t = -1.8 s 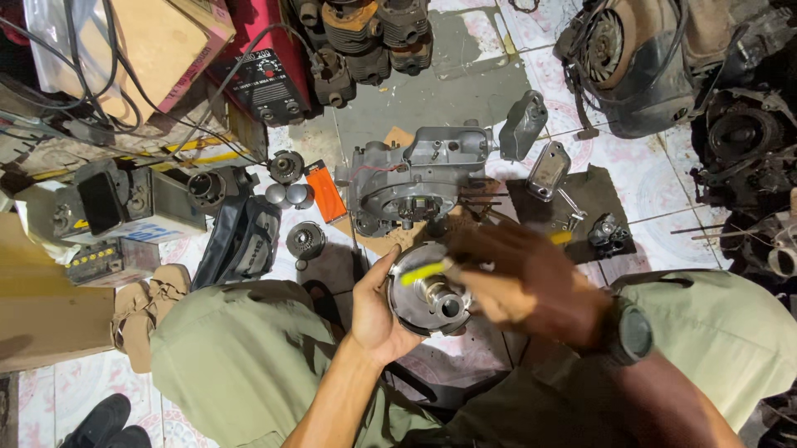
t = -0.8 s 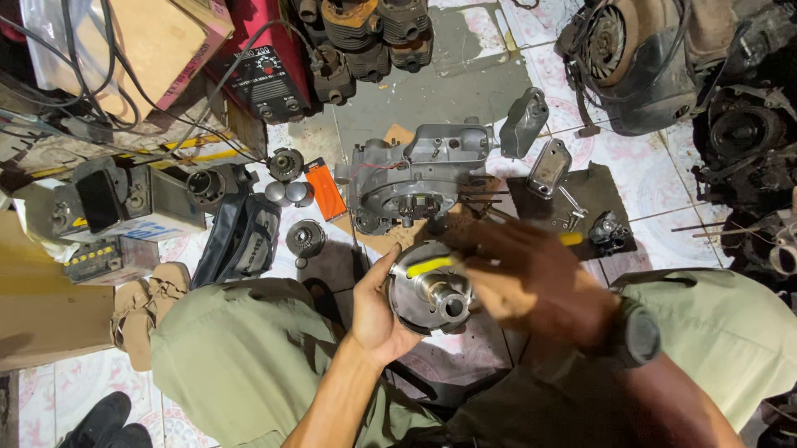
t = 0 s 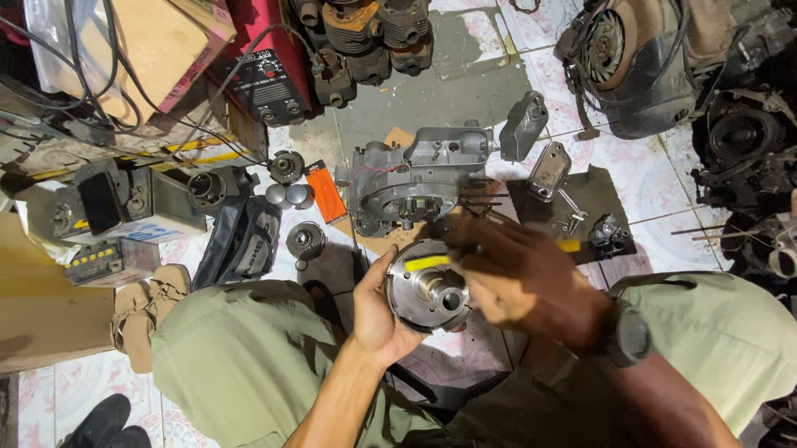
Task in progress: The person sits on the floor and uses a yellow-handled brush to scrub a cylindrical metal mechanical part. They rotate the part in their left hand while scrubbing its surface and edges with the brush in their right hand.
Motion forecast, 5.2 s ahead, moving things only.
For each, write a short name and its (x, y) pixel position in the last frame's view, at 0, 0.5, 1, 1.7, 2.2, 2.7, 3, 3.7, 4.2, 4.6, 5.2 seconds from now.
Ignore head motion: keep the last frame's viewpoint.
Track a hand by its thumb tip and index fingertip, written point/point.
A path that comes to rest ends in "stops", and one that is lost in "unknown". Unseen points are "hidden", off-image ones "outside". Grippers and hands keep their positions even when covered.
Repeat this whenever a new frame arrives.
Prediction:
round metal crankshaft: (430, 286) (430, 287) (431, 287) (433, 291) (433, 289) (428, 288) (431, 289) (428, 289) (424, 295) (423, 304) (418, 308)
yellow-handled brush: (492, 255) (498, 251) (487, 255) (485, 255) (499, 247) (498, 257) (492, 260) (500, 250) (474, 268) (491, 257) (483, 266)
left hand: (400, 251)/(443, 254) (401, 252)/(445, 254) (401, 253)/(443, 258) (404, 255)/(443, 257) (405, 254)/(448, 255) (399, 255)/(442, 254) (401, 256)/(443, 254) (398, 254)/(441, 252) (394, 263)/(438, 261) (391, 270)/(445, 275) (384, 274)/(443, 275)
right hand: (470, 256)/(461, 271) (476, 294)/(474, 291) (461, 285)/(462, 282) (464, 283)/(460, 280) (479, 311)/(475, 283) (469, 284)/(459, 280) (469, 297)/(465, 297) (522, 350)/(489, 281) (458, 286)/(459, 288) (459, 277)/(457, 286) (463, 282)/(467, 300)

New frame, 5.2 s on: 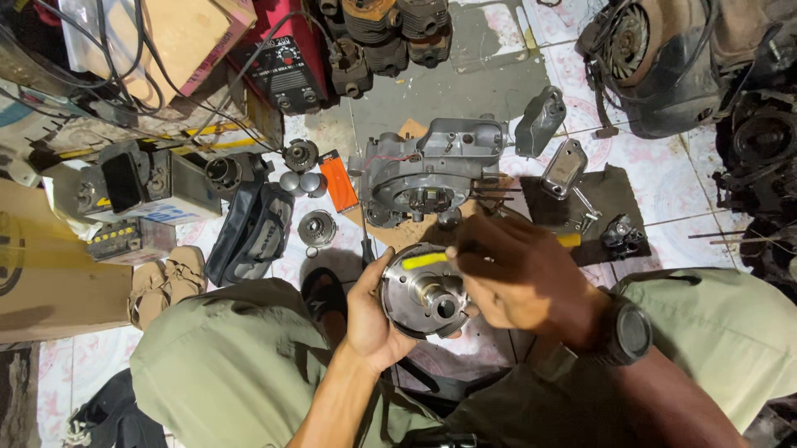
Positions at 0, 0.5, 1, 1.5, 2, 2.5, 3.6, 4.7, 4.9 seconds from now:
yellow-handled brush: (491, 251) (485, 254) (479, 260) (483, 246) (473, 252) (475, 248) (473, 247) (470, 259) (469, 258)
right hand: (470, 267)/(473, 284) (462, 276)/(447, 274) (443, 282)/(491, 323) (451, 260)/(484, 305) (437, 269)/(464, 297) (451, 258)/(448, 262) (446, 263)/(448, 267) (437, 278)/(480, 322) (437, 277)/(474, 320)

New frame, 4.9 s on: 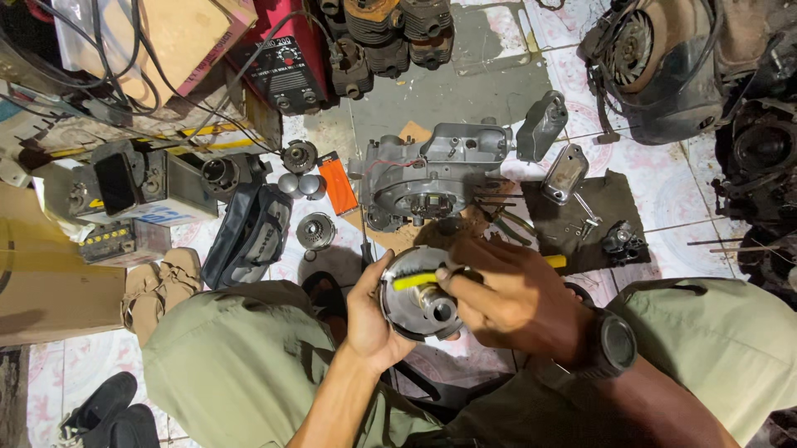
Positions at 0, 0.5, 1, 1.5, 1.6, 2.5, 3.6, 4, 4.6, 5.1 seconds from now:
yellow-handled brush: (479, 271) (490, 263) (481, 269) (488, 267) (479, 271) (490, 264) (512, 258) (502, 265) (495, 274) (497, 272)
right hand: (446, 291)/(485, 336) (458, 278)/(486, 329) (446, 284)/(492, 329) (448, 287)/(486, 333) (456, 300)/(460, 312) (457, 281)/(489, 332) (495, 294)/(485, 281) (497, 279)/(474, 284) (457, 278)/(481, 311) (469, 284)/(459, 284)

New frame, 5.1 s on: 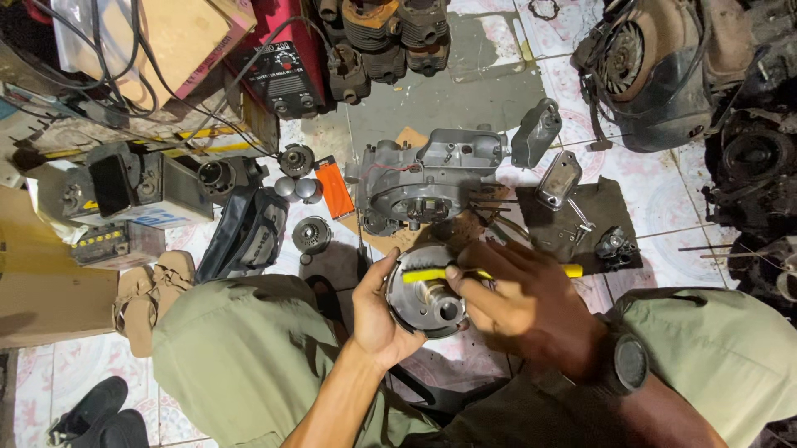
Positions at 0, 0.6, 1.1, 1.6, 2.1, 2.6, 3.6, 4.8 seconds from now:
yellow-handled brush: (492, 273) (497, 263) (492, 264) (488, 265) (508, 259) (509, 258) (490, 269) (509, 261)
right hand: (464, 285)/(454, 285) (480, 299)/(461, 294) (474, 299)/(449, 281) (451, 281)/(483, 328) (473, 269)/(480, 260) (481, 285)/(478, 283) (449, 290)/(493, 333) (444, 285)/(492, 335)

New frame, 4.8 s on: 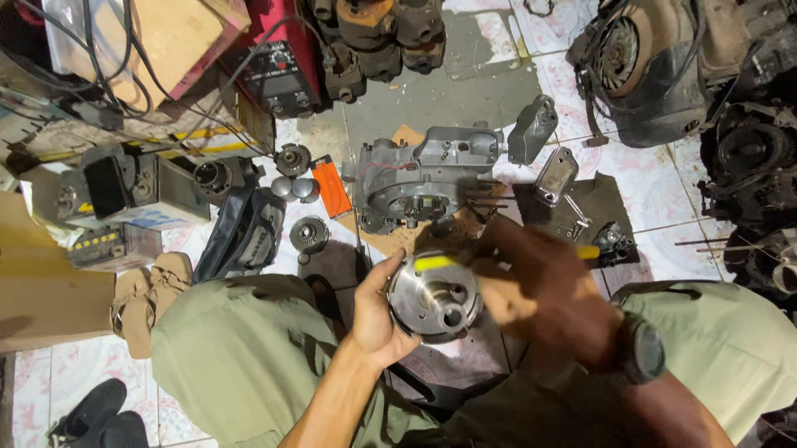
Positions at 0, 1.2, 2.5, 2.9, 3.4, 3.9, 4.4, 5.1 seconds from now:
round metal crankshaft: (432, 296) (418, 287) (422, 284) (424, 284) (428, 286) (428, 285) (428, 284) (421, 284)
yellow-handled brush: (506, 258) (491, 270) (503, 270) (509, 272) (505, 271) (499, 272) (516, 271) (497, 268)
left hand: (405, 260)/(447, 264) (383, 254)/(436, 260) (385, 251)/(435, 251) (386, 253)/(437, 253) (394, 254)/(447, 260) (395, 255)/(445, 256) (392, 252)/(446, 255) (388, 252)/(440, 255)
right hand: (441, 283)/(490, 332) (457, 301)/(457, 302) (460, 289)/(473, 298) (470, 293)/(477, 284) (470, 307)/(455, 279) (463, 298)/(475, 320) (500, 304)/(470, 284) (470, 312)/(468, 324)

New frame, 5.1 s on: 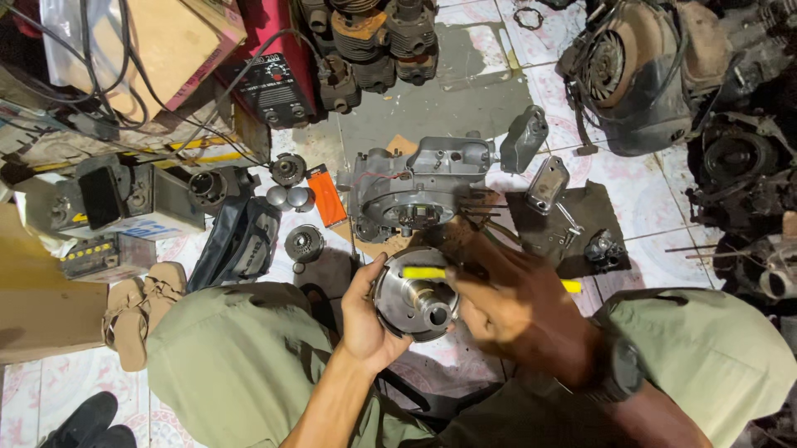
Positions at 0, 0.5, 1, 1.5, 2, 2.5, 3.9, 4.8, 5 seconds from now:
round metal crankshaft: (417, 294) (424, 295) (425, 294) (422, 292) (419, 289) (419, 289) (430, 302) (439, 311) (437, 310)
yellow-handled brush: (492, 279) (493, 281) (496, 281) (510, 274) (523, 273) (507, 263) (476, 269) (485, 266) (477, 277)
left hand: (385, 262)/(436, 266) (392, 264)/(442, 264) (392, 263)/(442, 265) (388, 262)/(440, 267) (381, 266)/(437, 258) (377, 267)/(437, 259) (397, 268)/(437, 280) (409, 273)/(455, 289) (410, 273)/(446, 288)
right hand: (465, 322)/(464, 334) (480, 313)/(457, 296) (475, 310)/(452, 298) (503, 322)/(473, 290) (500, 294)/(487, 275) (489, 279)/(462, 261) (478, 321)/(441, 292) (480, 302)/(446, 290) (482, 306)/(443, 297)

